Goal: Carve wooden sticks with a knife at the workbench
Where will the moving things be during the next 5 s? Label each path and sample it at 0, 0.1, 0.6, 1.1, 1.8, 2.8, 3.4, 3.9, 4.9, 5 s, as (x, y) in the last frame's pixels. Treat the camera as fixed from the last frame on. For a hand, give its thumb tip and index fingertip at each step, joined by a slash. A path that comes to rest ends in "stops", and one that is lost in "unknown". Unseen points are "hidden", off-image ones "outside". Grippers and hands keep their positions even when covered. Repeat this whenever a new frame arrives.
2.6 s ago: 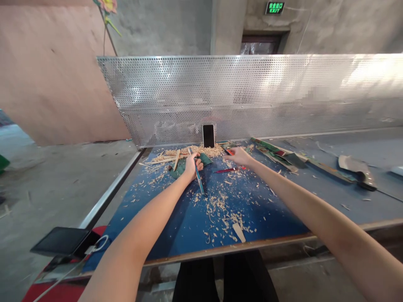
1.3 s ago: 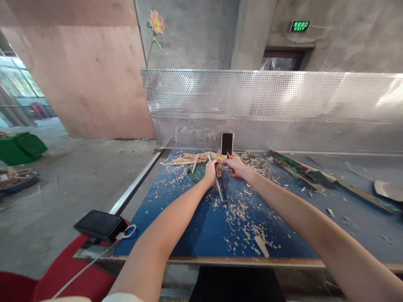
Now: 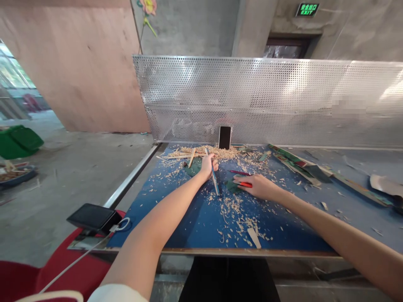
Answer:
orange utility knife: (244, 184) (246, 183) (251, 171) (247, 176) (233, 170) (232, 182) stops
right hand: (239, 185)/(233, 182) (240, 185)/(234, 183) (246, 174)/(250, 176) (239, 177)/(235, 173) (226, 174)/(226, 169) (228, 184)/(230, 186) (226, 177)/(227, 179) (227, 178)/(225, 176) (231, 180)/(225, 177) (230, 180)/(225, 177)

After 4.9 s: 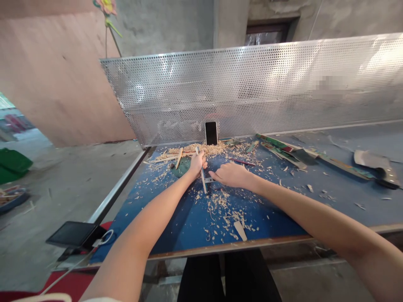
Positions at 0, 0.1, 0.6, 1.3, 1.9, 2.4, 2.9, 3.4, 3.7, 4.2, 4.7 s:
orange utility knife: (217, 179) (217, 178) (216, 180) (218, 174) (229, 165) (231, 163) (226, 171) (220, 175) stops
right hand: (217, 177)/(212, 174) (216, 177)/(212, 174) (217, 177)/(217, 177) (219, 172)/(219, 173) (225, 162)/(226, 166) (221, 164)/(227, 165) (219, 174)/(224, 172) (213, 177)/(216, 176) (214, 174)/(219, 178) stops

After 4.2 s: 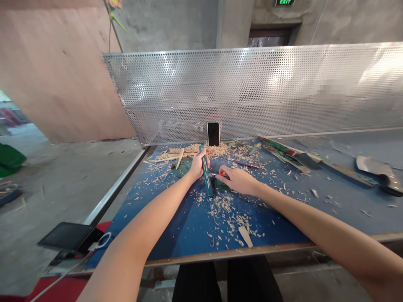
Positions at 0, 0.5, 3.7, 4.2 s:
orange utility knife: (224, 175) (224, 174) (224, 176) (226, 183)
right hand: (217, 176)/(220, 176) (218, 175)/(221, 178) (220, 179)/(219, 179) (217, 186)/(227, 192)

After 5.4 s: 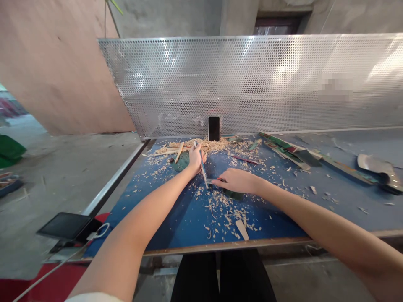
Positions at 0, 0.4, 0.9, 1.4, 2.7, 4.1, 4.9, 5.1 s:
orange utility knife: (221, 180) (222, 182) (225, 198) (223, 181) (220, 180) (256, 156) stops
slim purple-red tool: (245, 159) (245, 159) (245, 159) (245, 159) (245, 159) hidden (218, 174) (217, 177)
right hand: (211, 183)/(225, 189) (212, 184)/(226, 189) (215, 201)/(239, 198) (219, 189)/(226, 184) (212, 179)/(224, 186) unknown

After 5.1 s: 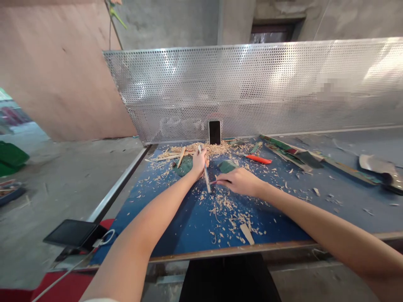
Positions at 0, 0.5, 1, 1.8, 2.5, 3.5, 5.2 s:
blue-printed flat stick: (205, 169) (207, 172) (205, 170) (207, 171) (209, 158) hidden (203, 156)
left hand: (208, 147)/(204, 151) (210, 148)/(206, 152) (208, 146)/(207, 151) (208, 146)/(210, 150) (216, 141)/(215, 141) unknown
right hand: (217, 181)/(217, 182) (218, 184)/(228, 192) (220, 180)/(217, 183) unknown

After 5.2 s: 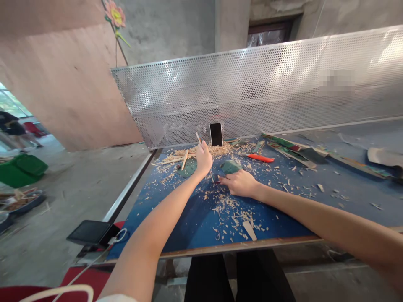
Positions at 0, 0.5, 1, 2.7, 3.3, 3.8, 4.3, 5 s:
blue-printed flat stick: (205, 158) (206, 157) hidden (224, 149) (216, 150) hidden hidden (174, 171)
dark green scrap: (229, 167) (229, 167) (229, 167) (229, 167) (229, 167) hidden hidden (168, 151)
slim purple-red tool: (224, 179) (223, 178) (223, 177) hidden (277, 147) (307, 147) (312, 169) (326, 234)
long colorful printed strip: (350, 164) (350, 164) (350, 164) (350, 164) (350, 164) (342, 157) (364, 150) (305, 233)

